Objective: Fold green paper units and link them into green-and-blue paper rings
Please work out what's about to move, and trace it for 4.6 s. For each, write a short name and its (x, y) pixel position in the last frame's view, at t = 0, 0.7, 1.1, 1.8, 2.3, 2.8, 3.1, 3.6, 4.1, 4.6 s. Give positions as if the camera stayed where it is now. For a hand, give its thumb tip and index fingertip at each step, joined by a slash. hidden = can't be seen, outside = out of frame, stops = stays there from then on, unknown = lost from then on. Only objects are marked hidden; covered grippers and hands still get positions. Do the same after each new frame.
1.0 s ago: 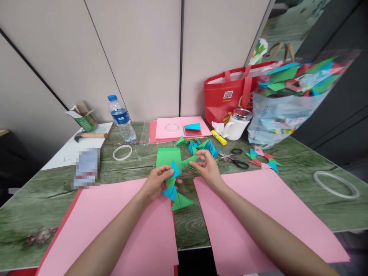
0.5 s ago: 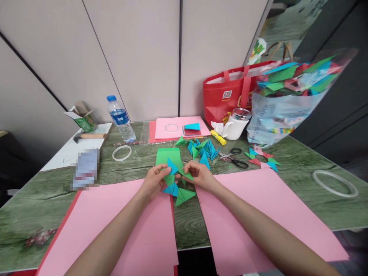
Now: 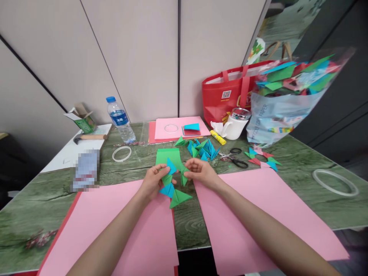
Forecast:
green folded paper unit: (183, 173) (189, 164) (190, 164) (190, 164) (190, 164) (190, 165) (190, 165) (188, 167) (186, 169) (185, 171)
left hand: (172, 169)/(171, 168) (174, 170)/(177, 170) (173, 171)/(176, 172) (174, 171)/(176, 172) (174, 171)/(177, 172) (175, 172)/(177, 174) (175, 172)/(177, 172) (177, 173)/(180, 173) (178, 175)/(178, 175) (180, 179)/(181, 180)
right hand: (185, 175)/(185, 167) (188, 169)/(189, 161) (187, 170)/(189, 163) (187, 170)/(189, 163) (187, 170)/(189, 163) (186, 170)/(189, 164) (185, 170)/(188, 164) (183, 172)/(186, 166) (187, 168)/(187, 164) (187, 170)/(192, 171)

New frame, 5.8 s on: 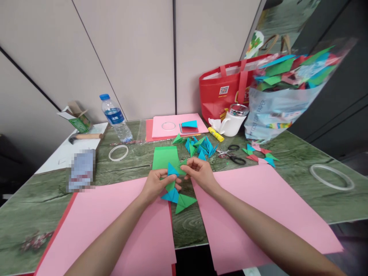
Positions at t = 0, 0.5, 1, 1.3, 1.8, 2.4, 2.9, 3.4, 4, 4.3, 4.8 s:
green folded paper unit: (181, 168) (176, 167) (170, 172) (170, 173) (170, 172) (172, 174) stops
blue folded paper unit: (202, 156) (202, 156) (197, 160) (185, 163) (183, 164) (179, 177) (186, 167) (186, 164) stops
left hand: (178, 176)/(179, 178) (174, 175)/(177, 171) (173, 172)/(170, 175) (172, 171)/(171, 175) (172, 170)/(173, 171) (173, 172)/(174, 174) (175, 173)/(175, 176) (171, 170)/(173, 173) (172, 171)/(173, 172) (172, 171)/(174, 172) (173, 172)/(173, 176)
right hand: (181, 168)/(188, 169) (179, 170)/(182, 167) (198, 165)/(194, 159) (187, 169)/(185, 165) (183, 172)/(184, 165) (183, 183)/(176, 176) (183, 170)/(186, 162) (185, 167)/(185, 162) stops

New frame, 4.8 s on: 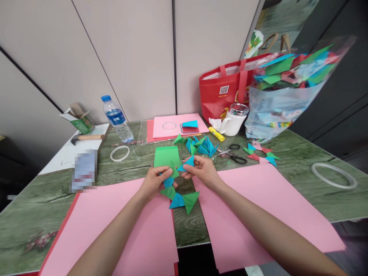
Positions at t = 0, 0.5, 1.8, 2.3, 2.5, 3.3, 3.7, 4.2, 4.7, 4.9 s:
green-and-blue paper chain: (173, 196) (171, 199) (171, 196) (176, 187) (174, 173) (173, 179) stops
green folded paper unit: (174, 172) (174, 173) (174, 173) (173, 169) (171, 173) (172, 179) stops
blue folded paper unit: (187, 163) (188, 164) (188, 164) (191, 166) (190, 173) (183, 176) (194, 180) (194, 180) (195, 180) (192, 177)
left hand: (174, 171)/(175, 175) (174, 171)/(175, 178) (175, 171)/(175, 179) (178, 177)/(176, 170) (171, 176)/(170, 173) (170, 178)/(173, 179) stops
right hand: (185, 167)/(185, 164) (184, 169)/(185, 165) (183, 169)/(185, 164) (186, 169)/(187, 165) (187, 175)/(187, 173) (185, 179)/(179, 177) (184, 181)/(182, 176) (182, 181)/(182, 178) (183, 181)/(183, 178) (182, 181)/(183, 174)

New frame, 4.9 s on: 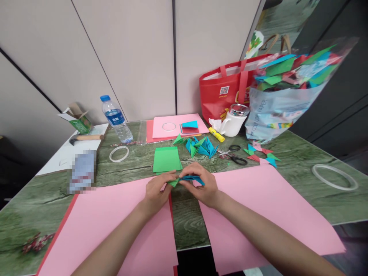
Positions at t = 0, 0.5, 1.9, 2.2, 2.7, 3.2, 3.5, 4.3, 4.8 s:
blue folded paper unit: (192, 179) (194, 180) (194, 180) (193, 178) (190, 183) (190, 180) (191, 182) (194, 186) (194, 178)
right hand: (182, 182)/(183, 176) (186, 181)/(186, 176) (187, 181)/(185, 179) (186, 181)/(185, 176) (193, 181)/(185, 180) (189, 181)/(185, 179) (189, 181)/(185, 181) (188, 184)/(186, 187) (183, 182)/(186, 180)

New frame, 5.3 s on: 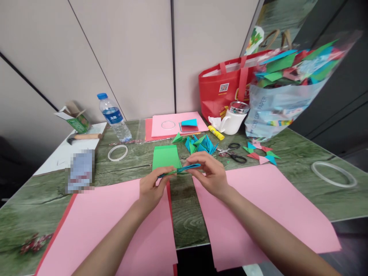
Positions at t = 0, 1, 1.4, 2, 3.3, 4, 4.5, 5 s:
green-and-blue paper chain: (172, 173) (171, 194) (173, 199) (173, 196) (172, 200) (175, 202) (171, 202) (171, 203)
green folded paper unit: (173, 172) (173, 167) (176, 172) (173, 170) (174, 173) (165, 181) stops
blue folded paper unit: (190, 167) (185, 166) (184, 172) (185, 169) (184, 171) (173, 171) stops
green folded paper unit: hidden hidden hidden hidden hidden hidden (198, 151) (182, 168)
left hand: (170, 177)/(173, 173) (173, 172)/(171, 160) (178, 177)/(176, 166) (176, 175)/(173, 167) (178, 181)/(176, 183) (176, 176)/(176, 179) (172, 174)/(173, 176) (172, 174)/(175, 173)
right hand: (189, 171)/(187, 163) (186, 168)/(190, 166) (185, 176)/(189, 172) (185, 170)/(187, 166) (182, 173)/(187, 176) (188, 159)/(185, 160) (195, 154)/(191, 150) (185, 171)/(182, 164)

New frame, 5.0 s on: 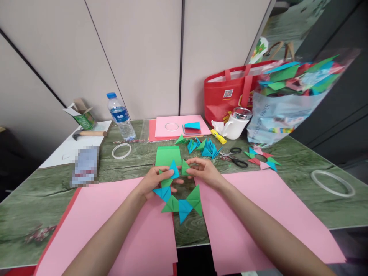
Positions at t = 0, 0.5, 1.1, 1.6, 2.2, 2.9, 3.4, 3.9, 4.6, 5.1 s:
blue folded paper unit: (174, 170) (176, 172) (174, 169) (176, 169) (175, 169) (178, 173) (178, 173) (179, 177) (174, 171) (174, 171)
green folded paper unit: (185, 168) (188, 169) (187, 169) (186, 162) (190, 166) (194, 169) (194, 169) (195, 175) (190, 168) (191, 169)
left hand: (176, 173)/(178, 173) (177, 174)/(181, 175) (175, 171)/(179, 170) (177, 171)/(179, 170) (176, 170)/(180, 167) (179, 174)/(182, 175) (179, 176)/(182, 175) (180, 177)/(182, 180) (173, 170)/(177, 173) (172, 169)/(178, 171)
right hand: (188, 171)/(186, 165) (186, 174)/(186, 171) (186, 173)/(188, 167) (189, 166)/(189, 164) (188, 171)/(186, 168) (188, 171)/(187, 172) (186, 173)/(187, 171) (185, 176)/(189, 177) (189, 171)/(187, 166) (189, 173)/(187, 168)

